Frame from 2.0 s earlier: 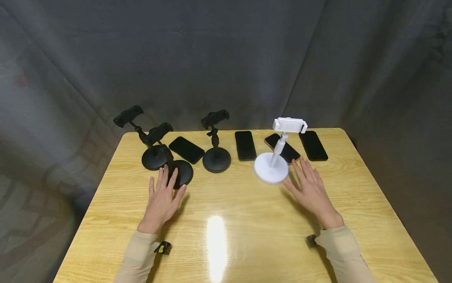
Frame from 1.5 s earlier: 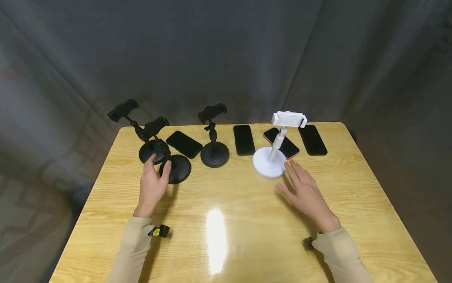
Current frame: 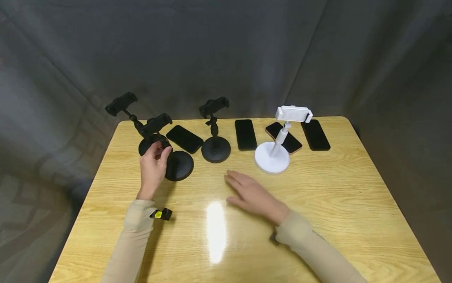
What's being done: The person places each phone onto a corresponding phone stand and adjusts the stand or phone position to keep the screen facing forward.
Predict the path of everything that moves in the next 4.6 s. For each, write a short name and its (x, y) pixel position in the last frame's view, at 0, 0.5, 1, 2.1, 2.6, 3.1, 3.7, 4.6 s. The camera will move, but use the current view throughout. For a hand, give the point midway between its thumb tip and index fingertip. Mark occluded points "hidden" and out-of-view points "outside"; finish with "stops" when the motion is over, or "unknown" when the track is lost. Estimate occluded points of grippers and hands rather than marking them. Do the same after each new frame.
black phone stand with round base: (167, 145) (168, 148) (171, 150) (178, 152) (181, 151) stops
left hand: (169, 146) (171, 148) (174, 150) (181, 153) (183, 153) (184, 151) (185, 149) (173, 167)
right hand: (229, 189) (205, 188) (198, 186) (195, 188) (195, 188) (195, 188) (197, 187) (223, 162)

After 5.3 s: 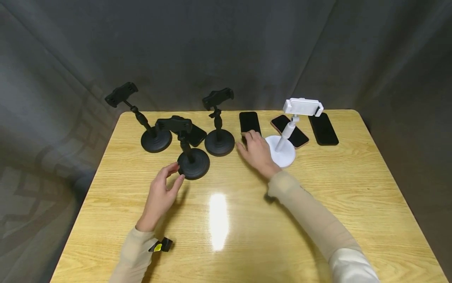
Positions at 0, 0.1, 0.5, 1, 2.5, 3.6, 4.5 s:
black smartphone: (250, 127) (250, 127) (249, 127) (249, 127) (246, 133) (239, 164) (223, 201)
left hand: (181, 172) (182, 172) (188, 175) (193, 177) (212, 182) (211, 173) unknown
right hand: (242, 138) (244, 135) (249, 131) (251, 130) (257, 136) (253, 171) (239, 208)

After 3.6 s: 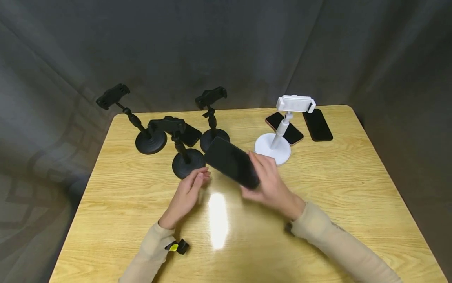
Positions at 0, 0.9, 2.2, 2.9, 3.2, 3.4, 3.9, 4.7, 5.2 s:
black smartphone: (232, 163) (217, 200) (215, 203) (220, 190) (221, 188) (223, 188) (225, 188) (225, 192) (223, 195)
right hand: (248, 169) (235, 207) (236, 204) (240, 178) (237, 173) (236, 172) (232, 173) (226, 182) (222, 190)

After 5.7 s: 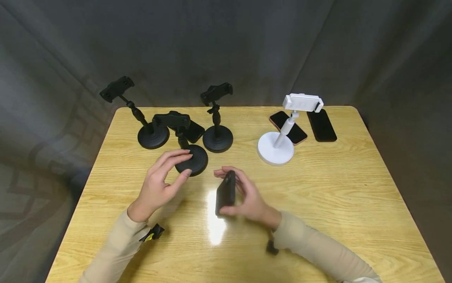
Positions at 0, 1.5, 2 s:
black smartphone: (226, 194) (197, 161) (180, 129)
left hand: (193, 165) (157, 117) (158, 117)
right hand: (221, 190) (187, 160) (171, 126)

